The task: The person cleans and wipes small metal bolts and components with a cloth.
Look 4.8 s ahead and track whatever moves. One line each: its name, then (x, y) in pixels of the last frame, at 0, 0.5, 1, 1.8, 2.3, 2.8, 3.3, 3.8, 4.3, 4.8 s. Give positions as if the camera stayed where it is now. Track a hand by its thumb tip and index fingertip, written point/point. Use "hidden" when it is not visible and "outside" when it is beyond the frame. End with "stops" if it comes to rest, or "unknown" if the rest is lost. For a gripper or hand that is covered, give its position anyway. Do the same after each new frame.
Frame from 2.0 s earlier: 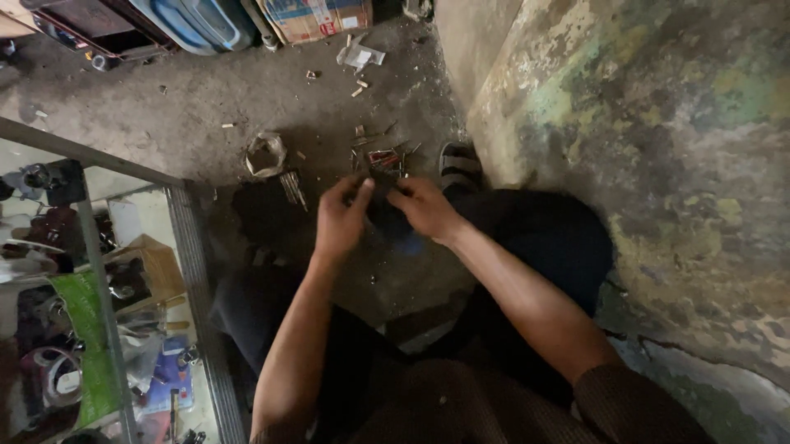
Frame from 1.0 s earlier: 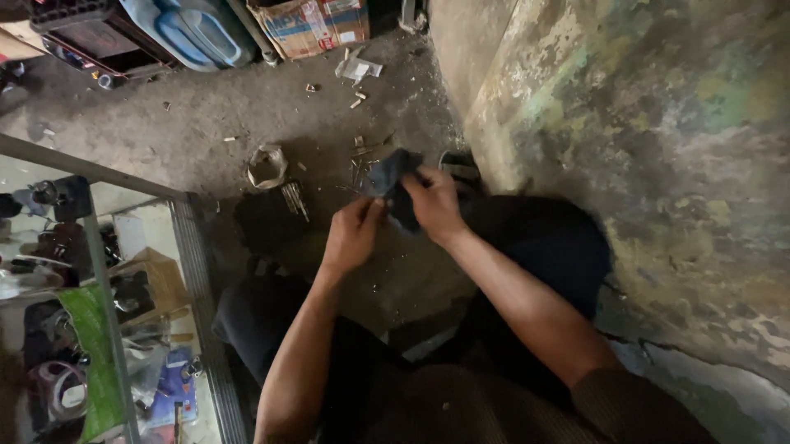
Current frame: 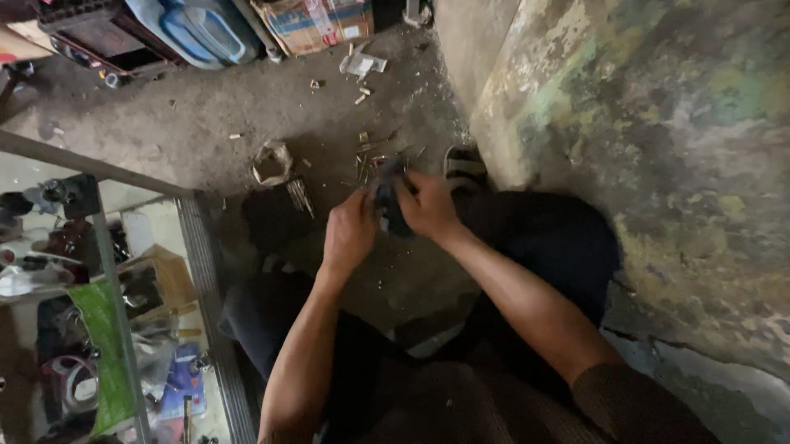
dark blue cloth: (391, 197) (400, 189) (432, 166) (373, 228) (376, 235) (376, 228) (375, 218) (398, 196) (385, 192) (394, 199)
thin metal rod: (380, 188) (375, 184) (387, 189) (351, 195) (344, 191) (359, 192) (340, 185) (380, 191) (386, 195) (387, 199)
left hand: (369, 195)/(370, 202) (370, 193)/(367, 191) (368, 199)/(365, 188) (336, 185)/(346, 192) (328, 180)/(342, 178) (352, 188)/(356, 180) (322, 180)/(322, 177) (373, 195)/(369, 196) (383, 197)/(382, 198) (380, 206)/(379, 209)
right hand: (401, 174)/(407, 183) (410, 168)/(414, 178) (453, 139)/(449, 160) (382, 214)/(380, 218) (384, 216)/(377, 215) (380, 209)/(378, 220) (377, 208)/(380, 208) (419, 170)/(404, 171) (409, 181)/(400, 177) (401, 179)/(400, 167)

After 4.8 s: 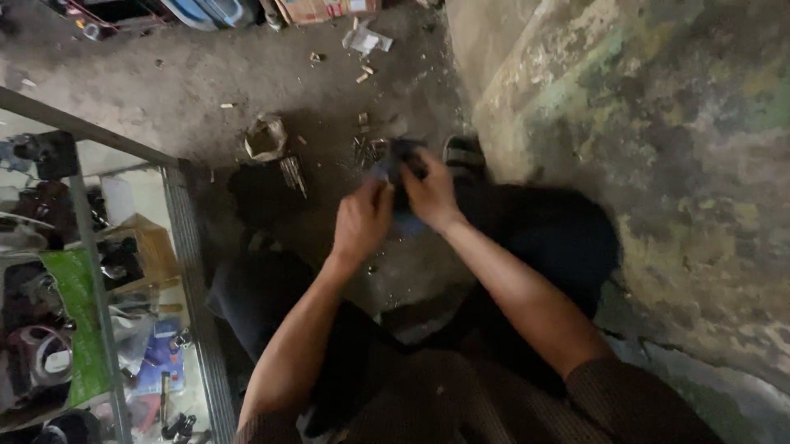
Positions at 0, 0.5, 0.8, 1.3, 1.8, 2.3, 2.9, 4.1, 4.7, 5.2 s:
dark blue cloth: (400, 180) (412, 180) (414, 169) (402, 178) (409, 169) (407, 159) (400, 167) (375, 204) (382, 217) (378, 222)
thin metal rod: (395, 180) (396, 184) (396, 187) (384, 176) (388, 176) (384, 174) (379, 174) hidden (376, 174) (322, 156)
left hand: (387, 187)/(385, 190) (396, 191)/(393, 192) (394, 189)/(391, 188) (383, 187)/(379, 184) (383, 185)/(374, 185) (379, 182)/(370, 178) (376, 175)/(366, 174) (349, 162)/(345, 157) (362, 165)/(368, 163) (304, 145)/(305, 138)
right hand: (408, 160)/(408, 148) (405, 157)/(409, 161) (422, 143)/(411, 153) (421, 142)/(404, 145) (425, 140)/(414, 138) (399, 153)/(410, 138) (394, 159)/(405, 144) (367, 201)/(367, 179) (383, 193)/(372, 191) (377, 210)/(379, 214)

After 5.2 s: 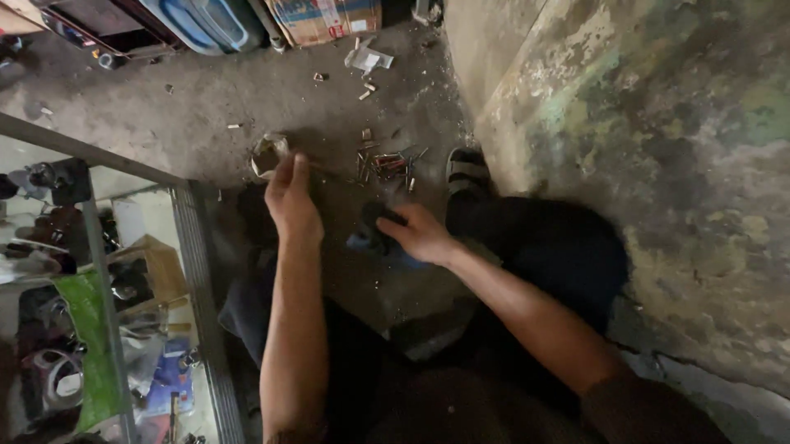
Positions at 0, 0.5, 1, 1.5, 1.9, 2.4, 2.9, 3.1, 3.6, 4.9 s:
dark blue cloth: (381, 236) (397, 214) (397, 207) (400, 204) (416, 189) (393, 225) (407, 196) (401, 194) (407, 181) (429, 174)
thin metal rod: (327, 171) (382, 183) (376, 182) (374, 186) (372, 189) (352, 188) (389, 185) (381, 189) (387, 185) (378, 176)
left hand: (310, 162)/(311, 155) (376, 184)/(372, 172) (373, 184)/(373, 169) (386, 189)/(383, 171) (355, 176)/(353, 163) (336, 175)/(336, 170) (384, 200)/(385, 195) (375, 196)/(376, 187) (381, 195)/(383, 189) (361, 186)/(357, 176)
right hand: (381, 224)/(382, 227) (400, 190)/(396, 189) (393, 193)/(392, 180) (388, 204)/(388, 187) (415, 172)/(413, 166) (383, 207)/(376, 203) (401, 180)/(399, 172) (388, 191)/(395, 180) (402, 169)/(415, 164) (458, 135)/(433, 138)

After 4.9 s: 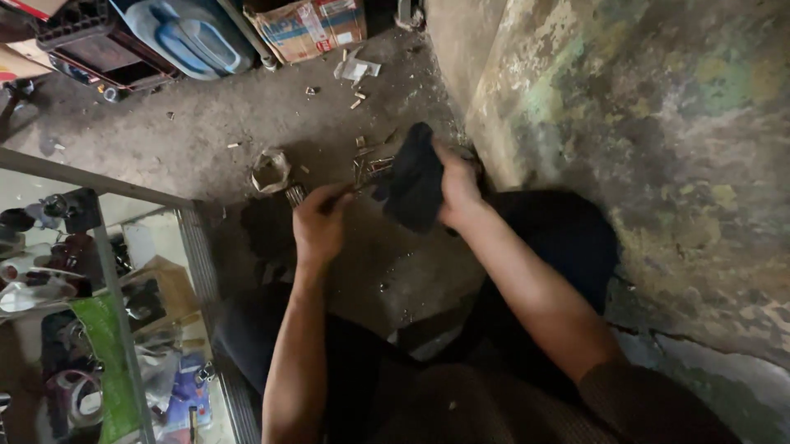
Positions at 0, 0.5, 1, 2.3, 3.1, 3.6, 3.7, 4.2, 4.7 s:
dark blue cloth: (413, 180) (382, 219) (380, 223) (383, 225) (381, 226) (382, 229) (384, 221) (379, 228) (389, 210)
thin metal rod: (363, 186) (351, 194) (319, 199) (346, 198) (351, 199) (324, 191) (337, 195) (346, 202) (354, 208)
left hand: (347, 197)/(342, 188) (346, 195)/(345, 190) (301, 193)/(302, 185) (331, 196)/(335, 185) (339, 197)/(333, 189) (301, 188)/(293, 186) (312, 191)/(305, 188) (343, 192)/(335, 186) (333, 190)/(327, 180)
right hand: (437, 140)/(414, 145) (372, 207)/(364, 194) (376, 206)/(369, 195) (381, 197)/(371, 192) (381, 199)/(367, 190) (380, 207)/(369, 193) (380, 206)/(373, 192) (372, 228)/(365, 205) (376, 213)/(377, 197)

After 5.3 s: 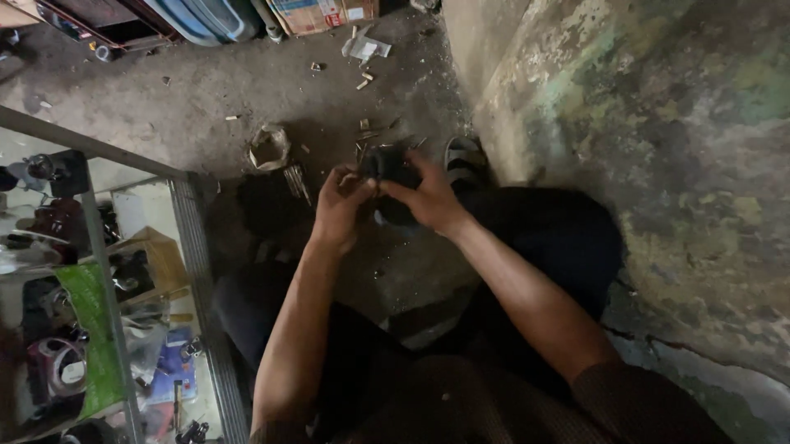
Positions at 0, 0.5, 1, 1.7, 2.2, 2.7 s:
dark blue cloth: (394, 180) (409, 166) (411, 150) (402, 195) (401, 199) (393, 203)
thin metal rod: (377, 175) (379, 170) (380, 166) (365, 172) (365, 188) (369, 202)
left hand: (371, 183)/(360, 171) (371, 185)/(373, 183) (369, 185)/(366, 181) (345, 176)/(353, 179) (339, 174)/(349, 196) (340, 174)/(343, 198)
right hand: (383, 186)/(384, 161) (418, 149)/(420, 134) (405, 151)/(411, 142) (421, 140)/(388, 150) (411, 153)/(390, 161) (390, 177)/(381, 184)

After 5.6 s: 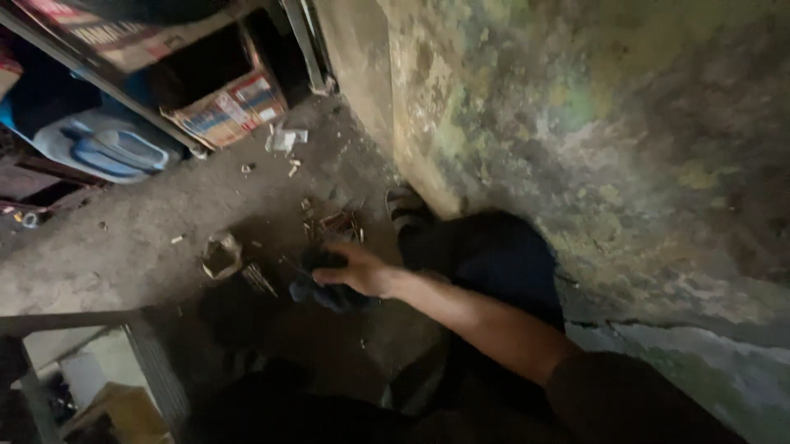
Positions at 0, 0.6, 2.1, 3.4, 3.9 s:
dark blue cloth: (325, 279) (321, 308) (328, 289) (333, 320) (334, 325)
thin metal rod: (293, 264) hidden (316, 296) (295, 310) (295, 308)
left hand: (259, 434)/(242, 409) (294, 316)/(295, 313) (310, 323)/(310, 307) (291, 316)/(293, 305) (289, 313)/(290, 309)
right hand: (317, 277)/(316, 256) (313, 308)/(311, 291) (326, 278)/(328, 274) (329, 313)/(310, 294) (322, 315)/(308, 299)

